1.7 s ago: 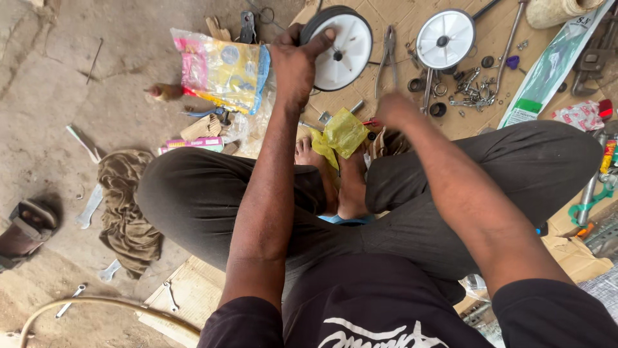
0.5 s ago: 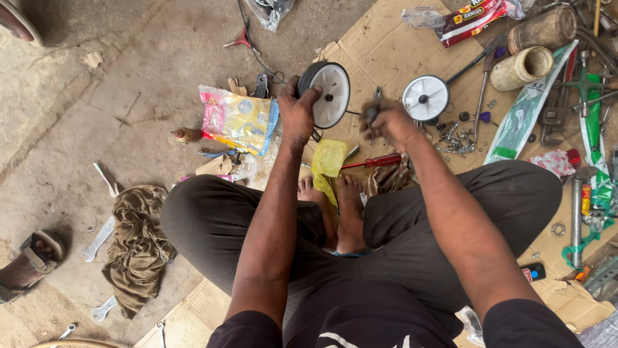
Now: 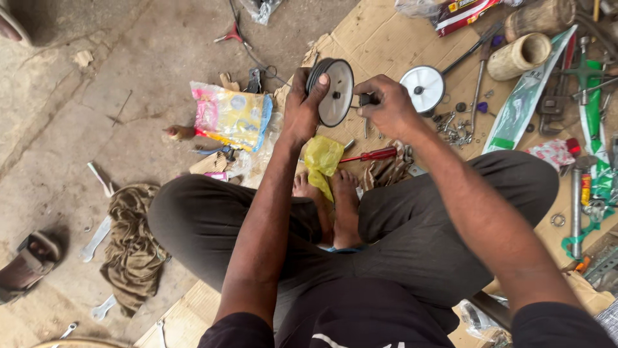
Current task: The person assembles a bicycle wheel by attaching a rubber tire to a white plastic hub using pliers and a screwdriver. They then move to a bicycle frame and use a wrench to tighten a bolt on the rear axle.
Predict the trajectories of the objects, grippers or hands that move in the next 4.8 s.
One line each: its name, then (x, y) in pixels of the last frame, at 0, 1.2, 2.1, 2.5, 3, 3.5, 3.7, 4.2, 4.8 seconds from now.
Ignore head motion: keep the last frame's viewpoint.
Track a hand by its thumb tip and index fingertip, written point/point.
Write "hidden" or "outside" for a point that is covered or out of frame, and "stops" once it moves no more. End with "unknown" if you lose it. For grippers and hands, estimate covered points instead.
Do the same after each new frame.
white training wheel with black tire and bracket: (332, 93) (331, 88) (341, 86) (344, 89) (339, 93) (340, 84) (320, 78) (329, 71) (326, 71)
small black hub cap: (366, 100) (341, 91) (349, 92) (355, 89) (347, 96) (353, 88) (328, 73) (334, 68) (337, 70)
gray metal pliers: (367, 126) (367, 126) (367, 126) (367, 126) (367, 126) (367, 126) (367, 126) (370, 91) (366, 48)
left hand: (326, 76)/(320, 76) (327, 76)/(332, 82) (336, 83)/(335, 84) (341, 84)/(342, 86) (322, 74)/(338, 87) (349, 105)/(336, 89) (301, 72)/(315, 67) (283, 59)/(311, 50) (309, 69)/(321, 68)
right hand: (358, 110)/(355, 91) (342, 95)/(342, 87) (345, 97)/(351, 91) (364, 91)/(359, 86) (348, 100)/(351, 90) (356, 81)/(352, 86) (375, 69)/(369, 76) (358, 121)/(377, 99) (378, 92)/(386, 55)

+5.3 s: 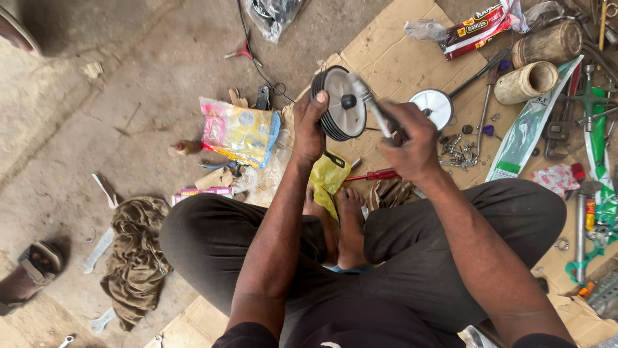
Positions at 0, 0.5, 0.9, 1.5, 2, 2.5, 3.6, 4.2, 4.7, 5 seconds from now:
white training wheel with black tire and bracket: (341, 102) (339, 107) (339, 106) (331, 101) (338, 82) (348, 70) (372, 98) (297, 82) (394, 49) (415, 96)
small black hub cap: (349, 101) (347, 106) (348, 107) (335, 98) (337, 78) (351, 62) (381, 88) (300, 77) hidden hidden
gray metal pliers: (372, 106) (371, 119) (385, 102) (376, 134) (363, 142) stops
left hand: (321, 96)/(335, 93) (319, 92)/(330, 92) (323, 91)/(329, 99) (286, 80)/(311, 76) (285, 91)/(306, 75) (315, 100)/(327, 76) (388, 137)/(364, 91) (229, 106)/(261, 64) unknown
right hand: (386, 137)/(382, 105) (378, 149)/(375, 115) (385, 139)/(386, 103) (343, 165)/(344, 136) (361, 132)/(361, 121) (362, 134)/(360, 130) (361, 142)/(361, 152) (329, 155)/(327, 145) (323, 103)/(319, 108) (379, 88)/(373, 89)

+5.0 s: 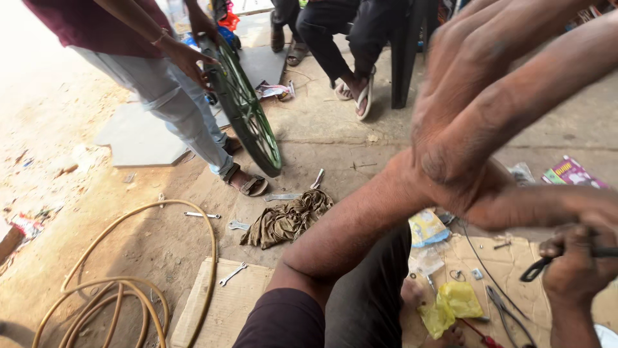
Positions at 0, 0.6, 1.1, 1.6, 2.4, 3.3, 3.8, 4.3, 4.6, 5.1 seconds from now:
white training wheel with black tire and bracket: (606, 252) (575, 220) (556, 200) (552, 202) (547, 206) (612, 112) outside outside outside outside
left hand: (567, 215)/(577, 47) (260, 68)/(255, 70) (399, 82)/(382, 35) (217, 104)/(220, 108) (192, 120)/(190, 121) (497, 276)/(491, 262) (532, 269)/(520, 259) outside/(612, 180) outside outside
right hand: (580, 228)/(573, 230) (587, 255)/(580, 255) (530, 187)/(522, 187) (542, 227)/(539, 232) (525, 222)/(520, 224) (585, 126)/(566, 128) outside outside outside outside

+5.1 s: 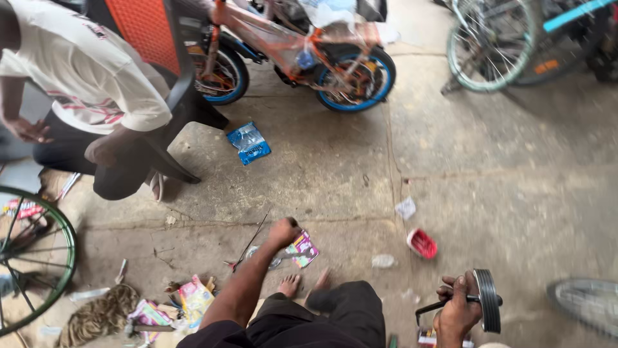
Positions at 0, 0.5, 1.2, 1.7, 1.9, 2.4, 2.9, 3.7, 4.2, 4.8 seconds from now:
white training wheel with black tire and bracket: (486, 301) (418, 108) (375, 27) (373, 26) (379, 29) (416, 53) (431, 57) (437, 92) (440, 115) (400, 174)
small black hub cap: (406, 231) (423, 102) hidden hidden hidden hidden hidden hidden hidden hidden
small orange child's bicycle with blue grips and seat: (285, 53) (285, 53) (286, 59) (287, 68) (285, 69) (326, 88) (335, 91) (380, 148) (348, 187) (307, 238)
left hand: (306, 229)/(301, 225) (305, 174)/(295, 176) (229, 1)/(211, 4) (227, 32)/(220, 34) (228, 37)/(221, 37) (293, 63)/(280, 73) (303, 66)/(297, 79) (383, 177)/(375, 188) (372, 248)/(367, 258) outside
right hand: (460, 279)/(465, 271) (395, 112)/(395, 104) (357, 24)/(353, 31) (354, 20)/(351, 28) (354, 27)/(355, 30) (396, 49)/(391, 61) (405, 56)/(403, 66) (395, 94)/(398, 102) (416, 129)/(419, 135) (376, 183)/(382, 191)

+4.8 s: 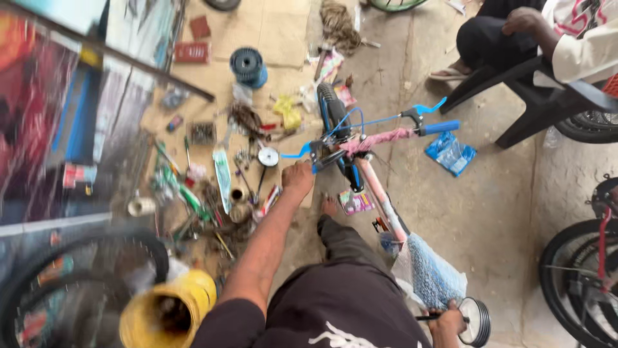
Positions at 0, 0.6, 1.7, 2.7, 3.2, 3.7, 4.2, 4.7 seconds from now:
white training wheel with black tire and bracket: (473, 322) (438, 217) (388, 121) (315, 28) outside outside (268, 8) (319, 38)
small orange child's bicycle with blue grips and seat: (384, 205) (359, 117) (346, 20) outside outside outside outside outside
left hand: (310, 165)/(310, 163) (291, 72)/(290, 57) outside outside outside outside outside outside
right hand: (463, 289)/(448, 294) (416, 191)/(414, 203) (379, 94)/(375, 116) (315, 16)/(325, 24) outside/(236, 1) outside (258, 1)/(258, 9) (308, 43)/(310, 45)

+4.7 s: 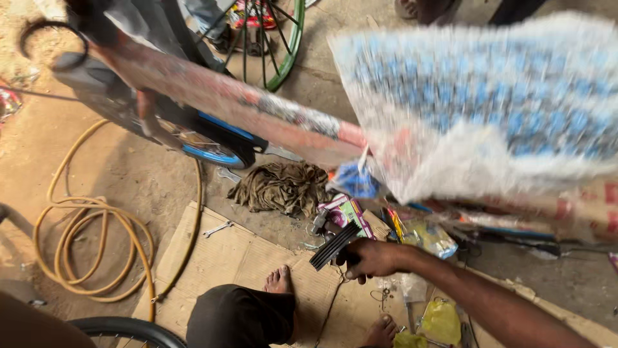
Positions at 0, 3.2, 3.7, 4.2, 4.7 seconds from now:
small orange child's bicycle with blue grips and seat: (290, 126) (266, 161) (243, 169) (237, 177) (221, 172)
yellow, pink and blue plastic packet: (425, 235) (513, 317) (521, 324) (521, 324) hidden
blue-handled cutting pliers: hidden hidden (399, 230) (461, 301) hidden
left hand: (402, 331)/(364, 289) (253, 116)/(247, 116) (230, 106)/(223, 112) (228, 116)/(221, 129) (270, 147)/(258, 134)
right hand: (349, 277)/(342, 267) (471, 297)/(470, 286) (403, 239)/(406, 232) (440, 240)/(450, 229) (383, 235)/(375, 215)

